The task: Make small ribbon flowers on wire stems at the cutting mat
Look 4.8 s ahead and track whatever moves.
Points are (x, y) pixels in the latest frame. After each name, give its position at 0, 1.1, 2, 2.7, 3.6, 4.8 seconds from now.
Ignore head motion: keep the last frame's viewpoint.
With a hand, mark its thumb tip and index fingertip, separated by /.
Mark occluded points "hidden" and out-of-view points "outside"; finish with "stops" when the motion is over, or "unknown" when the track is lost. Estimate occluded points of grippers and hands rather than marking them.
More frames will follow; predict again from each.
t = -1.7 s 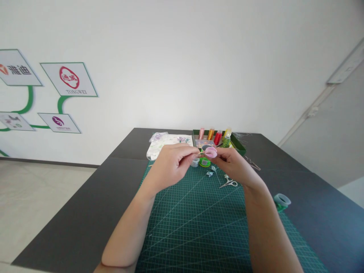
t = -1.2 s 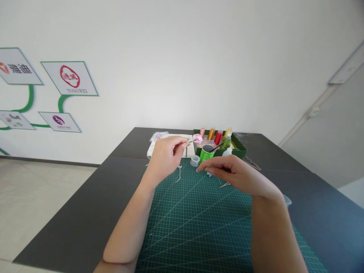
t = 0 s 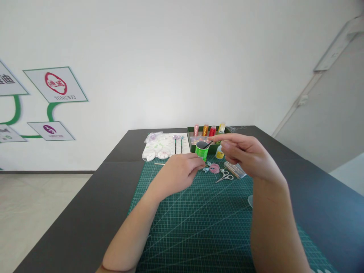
pink ribbon flower on wire stem: (213, 168) (200, 148) (193, 140) (173, 128) (157, 121) (161, 126)
green thread spool: (251, 201) (251, 201) (251, 201) (251, 201) (262, 198) (252, 162)
left hand: (201, 165)/(206, 170) (187, 150)/(191, 155) (182, 144)/(187, 146) (170, 136)/(172, 133) (155, 130)/(156, 126) (157, 132)/(160, 130)
right hand: (221, 142)/(208, 141) (196, 158)/(189, 161) (204, 164)/(194, 164) (203, 157)/(189, 148) (259, 182)/(268, 186) (272, 172)/(256, 170)

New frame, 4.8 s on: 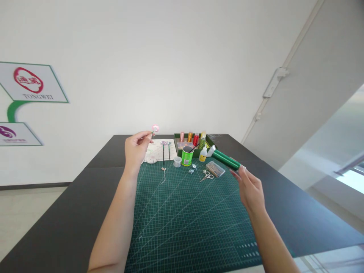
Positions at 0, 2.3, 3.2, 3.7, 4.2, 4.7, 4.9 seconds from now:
pink ribbon flower on wire stem: (155, 130) (152, 129) (180, 140) (187, 147) (195, 161) stops
green thread spool: (226, 159) hidden (216, 169) stops
left hand: (152, 136)/(153, 134) (146, 135)/(151, 134) (173, 144)/(178, 146) (179, 150)/(183, 153) (186, 159)/(191, 163) stops

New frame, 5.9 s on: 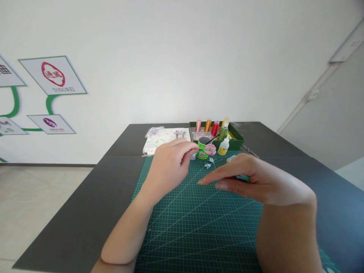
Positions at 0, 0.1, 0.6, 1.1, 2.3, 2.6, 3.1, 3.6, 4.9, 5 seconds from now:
pink ribbon flower on wire stem: (209, 149) (210, 151) (215, 160) (220, 165) (203, 139) (196, 132) (192, 129) (194, 130) (214, 157) (217, 161)
left hand: (195, 148)/(200, 152) (196, 150)/(201, 154) (201, 156)/(207, 159) (201, 159)/(210, 164) (190, 141)/(195, 141) (188, 137)/(191, 136) (184, 135)/(187, 132) (184, 135)/(187, 134) (200, 155)/(205, 158) (202, 157)/(207, 161)
right hand: (217, 187)/(200, 186) (217, 187)/(200, 186) (227, 160)/(209, 155) (227, 146)/(211, 143) (207, 156)/(193, 155) (213, 150)/(196, 145) (213, 139)/(215, 135) (197, 150)/(188, 144) (228, 147)/(213, 145) (227, 142)/(213, 140)

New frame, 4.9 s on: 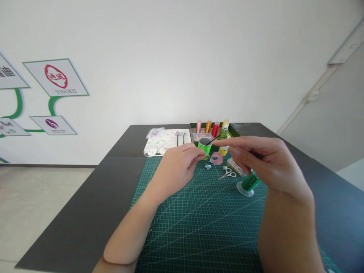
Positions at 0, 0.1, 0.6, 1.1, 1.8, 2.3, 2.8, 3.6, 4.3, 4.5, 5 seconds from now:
pink ribbon flower on wire stem: (215, 158) (218, 162) (222, 165) (209, 145) (205, 143) (210, 148) (217, 160) (224, 164) (201, 139) stops
left hand: (201, 155)/(206, 159) (203, 157)/(208, 162) (205, 160)/(212, 163) (191, 146)/(199, 149) (192, 143)/(195, 146) (194, 147)/(199, 150) (199, 156)/(204, 160) (203, 158)/(209, 162) (192, 140)/(195, 140) (194, 141)/(196, 141) (190, 139)/(194, 141)
right hand: (229, 148)/(214, 145) (228, 143)/(214, 140) (221, 140)/(210, 139) (208, 155)/(199, 158) (213, 181)/(200, 181) (223, 196)/(208, 198) (245, 174)/(228, 169) (217, 143)/(206, 137) (208, 162)/(195, 158) (213, 161)/(198, 154) (223, 141)/(221, 136)

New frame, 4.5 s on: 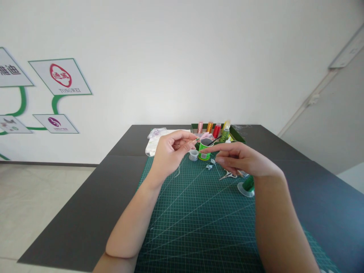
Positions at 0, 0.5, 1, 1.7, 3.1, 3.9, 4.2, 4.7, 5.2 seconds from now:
pink ribbon flower on wire stem: (204, 137) (205, 138) (216, 144) (222, 151) (214, 144) (211, 154) (209, 155) (199, 136) (194, 130)
left hand: (198, 140)/(199, 140) (194, 138)/(197, 140) (199, 145)/(208, 145) (206, 147)/(212, 152) (207, 148)/(208, 146) (209, 151)/(206, 152) (207, 151)/(205, 151) (198, 140)/(197, 136) (189, 134)/(191, 132)
right hand: (216, 160)/(201, 153) (226, 141)/(224, 136) (215, 148)/(211, 140) (225, 152)/(217, 147) (228, 154)/(224, 156) (211, 164)/(205, 142) (208, 167)/(204, 137) (208, 144)/(199, 132) (201, 148)/(189, 146)

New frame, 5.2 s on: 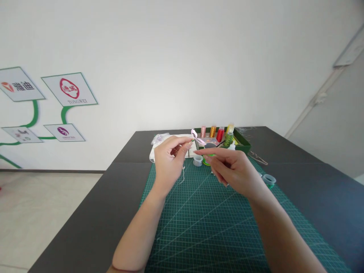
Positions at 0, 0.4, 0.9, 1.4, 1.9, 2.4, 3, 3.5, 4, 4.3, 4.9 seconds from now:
pink ribbon flower on wire stem: (197, 138) (202, 141) (215, 155) (227, 170) (211, 151) (200, 143) (213, 161) (224, 172) (218, 160) (207, 150) (197, 142)
left hand: (192, 142)/(194, 141) (194, 144)/(198, 146) (204, 156)/(210, 161) (217, 166)/(221, 171) (202, 152)/(206, 157) (192, 145)/(195, 148) (201, 157)/(207, 162) (215, 167)/(219, 173) (209, 159)/(212, 164) (198, 152)/(200, 155) (192, 148)/(194, 146)
right hand: (205, 157)/(193, 154) (211, 161)/(199, 157) (230, 171)/(212, 170) (233, 146)/(218, 145) (214, 153)/(204, 155) (214, 173)/(202, 175) (231, 181)/(213, 183) (231, 148)/(216, 143) (217, 156)/(206, 155) (212, 165)/(202, 163) (215, 149)/(206, 144)

